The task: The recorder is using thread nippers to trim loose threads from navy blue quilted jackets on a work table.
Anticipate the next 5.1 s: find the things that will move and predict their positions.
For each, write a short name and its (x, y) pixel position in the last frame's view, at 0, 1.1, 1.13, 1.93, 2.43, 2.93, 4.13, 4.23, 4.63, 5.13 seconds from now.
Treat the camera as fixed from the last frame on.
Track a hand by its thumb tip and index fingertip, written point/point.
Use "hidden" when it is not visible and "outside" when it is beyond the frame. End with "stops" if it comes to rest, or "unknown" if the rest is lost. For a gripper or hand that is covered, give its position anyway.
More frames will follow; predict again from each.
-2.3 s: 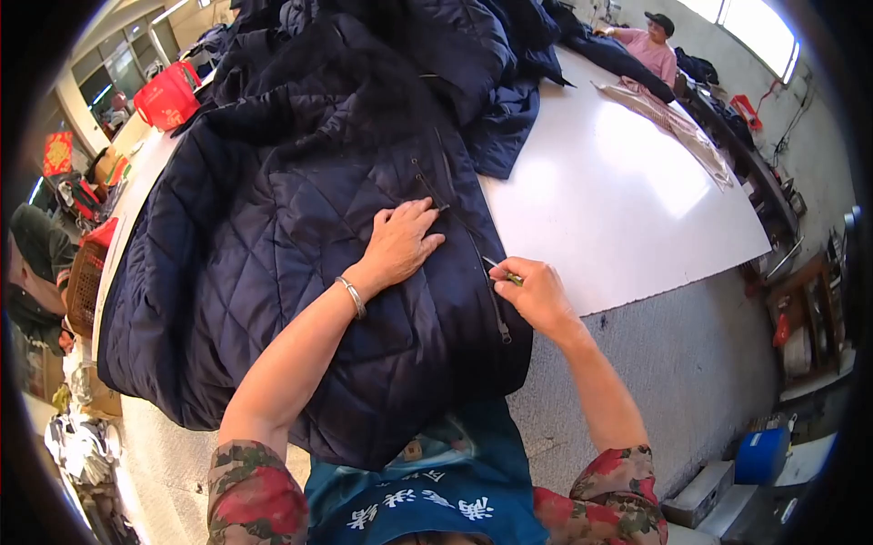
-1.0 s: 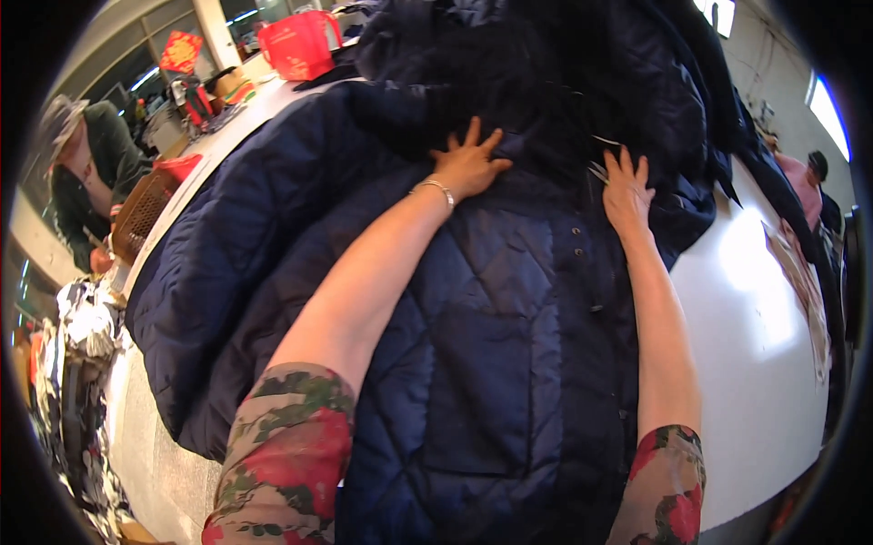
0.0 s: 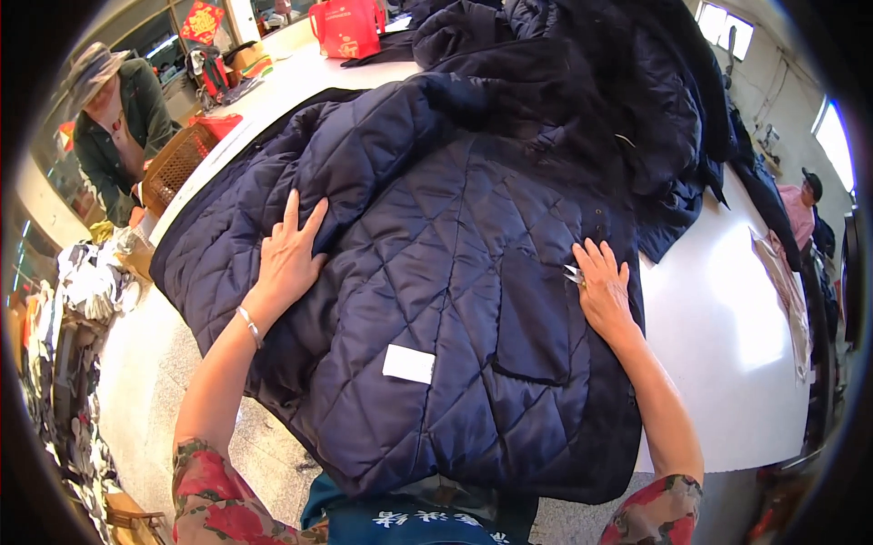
navy blue quilted jacket: (443, 232) (446, 199) (442, 194) (450, 224) (460, 236) (463, 223) stops
green-handled thread nippers: (576, 275) (573, 234) (568, 231) (626, 365) (575, 363) (643, 439) (569, 396) (570, 394) (614, 443) (601, 444)
left hand: (314, 256)/(322, 201) (388, 399)/(416, 328) (386, 411)/(415, 342) (419, 416)/(460, 405) (463, 454)/(508, 437) (533, 407)/(545, 390) (561, 376)/(553, 372) (562, 378)/(554, 373) (564, 464)/(568, 453) (575, 430)/(581, 410)
right hand: (584, 278)/(578, 246) (575, 240)/(577, 215) (573, 238)/(574, 213) (617, 371)/(627, 361) (568, 375)/(578, 359) (609, 448)/(616, 444) (563, 403)/(579, 402) (570, 401)/(582, 401) (603, 443)/(613, 438) (593, 447)/(606, 444)

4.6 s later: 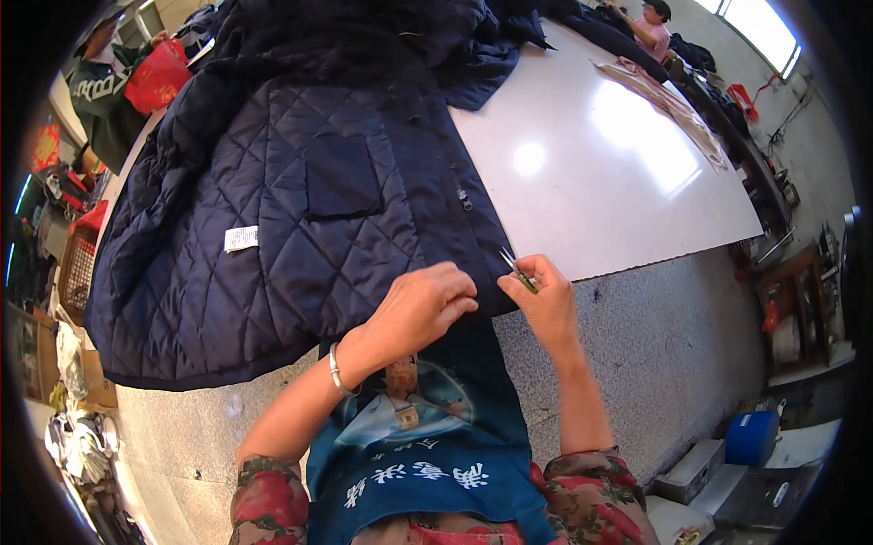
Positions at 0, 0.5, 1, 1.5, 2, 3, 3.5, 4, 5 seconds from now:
green-handled thread nippers: (518, 271) (508, 279) (501, 269) (515, 270) (496, 257) (529, 301) (519, 302) (531, 314) (515, 313)
left hand: (470, 308)/(467, 296) (471, 278)/(465, 257) (469, 279)/(461, 261) (471, 254)/(471, 253) (473, 253)/(469, 255) (478, 380)/(480, 372) (478, 340)/(480, 330) (470, 313)/(489, 323) (460, 309)/(491, 320)
right hand: (504, 274)/(517, 269) (501, 286)/(512, 277) (492, 275)/(504, 266) (504, 275)/(516, 266) (493, 266)/(503, 259) (514, 310)/(521, 293) (503, 310)/(512, 296) (521, 324)/(534, 304) (517, 324)/(521, 303)

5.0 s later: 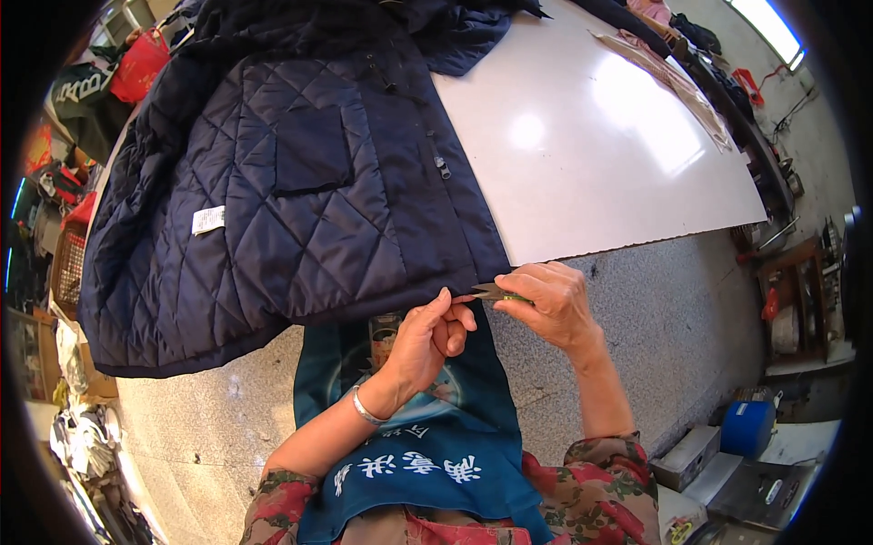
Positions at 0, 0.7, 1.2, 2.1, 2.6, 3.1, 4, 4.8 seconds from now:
green-handled thread nippers: (498, 293) (480, 294) (513, 281) (488, 270) (520, 275) (496, 275) (514, 305) (516, 304)
left hand: (439, 287)/(473, 299) (436, 284)/(470, 321) (437, 287)/(471, 303) (449, 289)/(471, 327) (451, 291)/(472, 328) (452, 291)/(471, 327) (480, 314)/(486, 318) (484, 302)/(487, 308)
right hand: (501, 304)/(505, 281) (488, 308)/(493, 287) (503, 295)/(507, 280) (481, 281)/(494, 255) (508, 284)/(516, 281) (491, 283)/(499, 275) (514, 310)/(524, 305) (519, 306)/(531, 304)

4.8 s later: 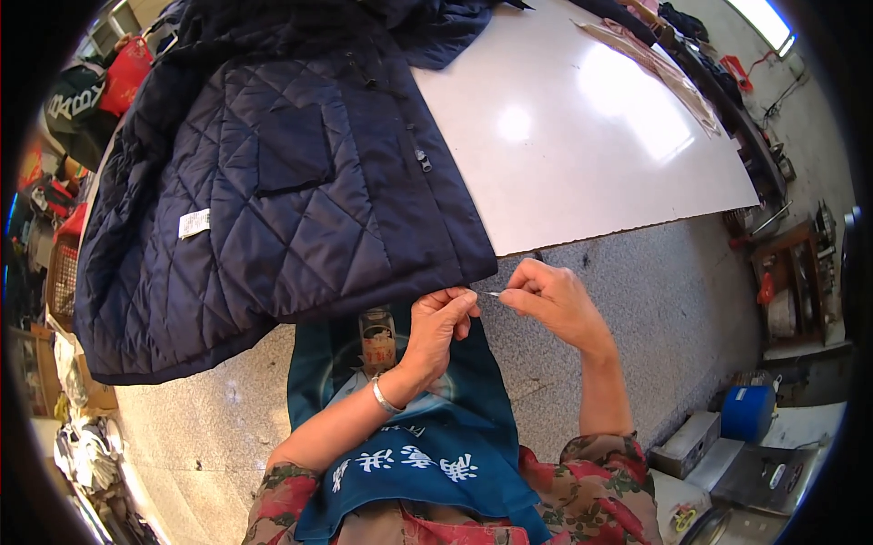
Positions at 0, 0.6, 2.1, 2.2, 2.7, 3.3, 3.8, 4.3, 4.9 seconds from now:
green-handled thread nippers: (502, 294) (472, 288) (502, 256) (518, 256) (507, 263) (504, 253) (504, 253) (512, 275) (475, 281)
left hand: (470, 293)/(473, 300) (468, 307)/(469, 314) (453, 282)/(452, 276) (435, 280)/(432, 279) (454, 292)/(449, 265) (445, 288)/(440, 289) (457, 288)/(458, 274) (440, 288)/(442, 285) (450, 303)/(450, 301)
right hand: (505, 296)/(518, 294) (480, 288)/(496, 287) (502, 263)/(507, 269) (518, 262)/(516, 262) (486, 264)/(499, 244) (484, 264)/(494, 241) (483, 265)/(493, 243) (500, 280)/(510, 265) (479, 295)/(487, 278)

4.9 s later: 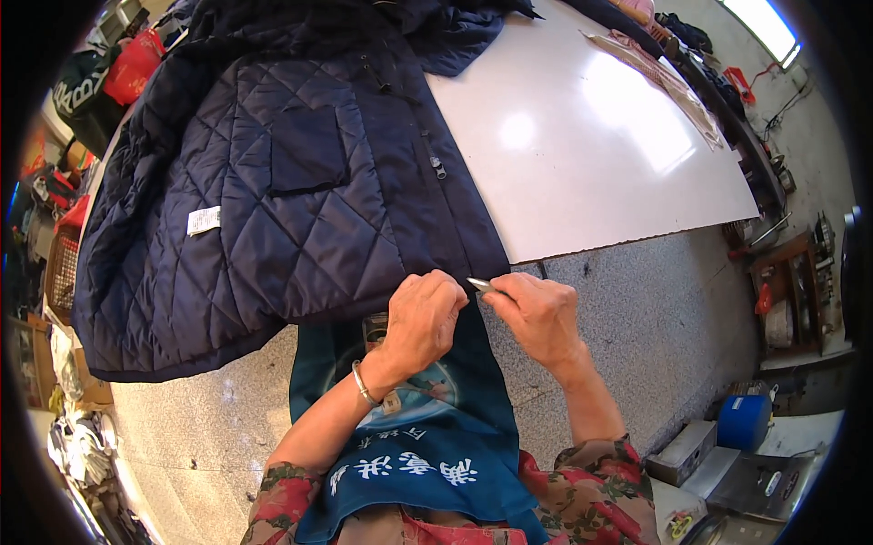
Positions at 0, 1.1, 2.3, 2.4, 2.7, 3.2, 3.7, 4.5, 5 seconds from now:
green-handled thread nippers: (486, 287) (495, 269) (508, 255) (514, 253) (516, 259) (454, 176) (450, 155) (384, 214) (466, 210)
left hand: (460, 308)/(461, 306) (448, 292)/(463, 305) (461, 332)/(471, 319) (459, 338)/(470, 322) (444, 279)/(453, 258) (357, 208)/(364, 207) (344, 213)/(345, 211) (379, 233)/(378, 236) (365, 231)/(365, 220)
right hand: (489, 302)/(497, 285) (487, 285)/(492, 269) (506, 268)/(509, 261) (513, 261)/(516, 252) (503, 271)/(510, 253) (439, 183)/(439, 170) (434, 168)/(434, 156) (394, 219)/(397, 210) (435, 231)/(451, 215)

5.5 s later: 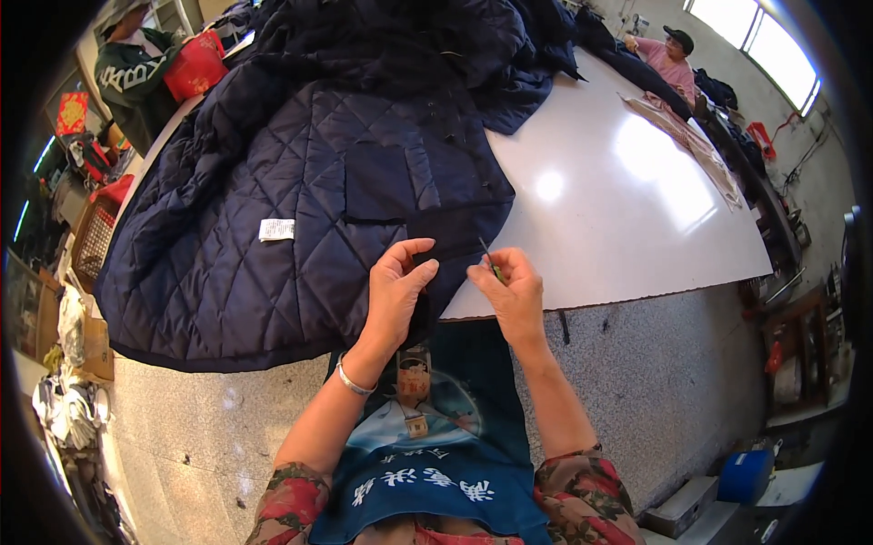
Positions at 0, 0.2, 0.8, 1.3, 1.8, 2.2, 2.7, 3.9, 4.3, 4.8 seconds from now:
green-handled thread nippers: (494, 264) (488, 256) (499, 274) (572, 286) (537, 189) (502, 176) (487, 180) (515, 191) (495, 176) (504, 171)
left hand: (436, 262)/(432, 241) (438, 264)/(429, 242) (434, 267)/(425, 245) (477, 312)/(488, 291) (493, 202)/(491, 191) (483, 189)/(481, 184) (468, 177)/(475, 174) (464, 179)/(475, 177) (467, 183)/(476, 179) (466, 183)/(487, 177)
right hand: (472, 268)/(485, 263) (465, 266)/(476, 256) (480, 281)/(494, 269) (554, 288)/(552, 288) (526, 196)/(530, 195) (490, 185)/(495, 177) (487, 195)/(487, 180) (502, 200)/(508, 191) (488, 188)/(493, 177) (488, 188)/(493, 175)

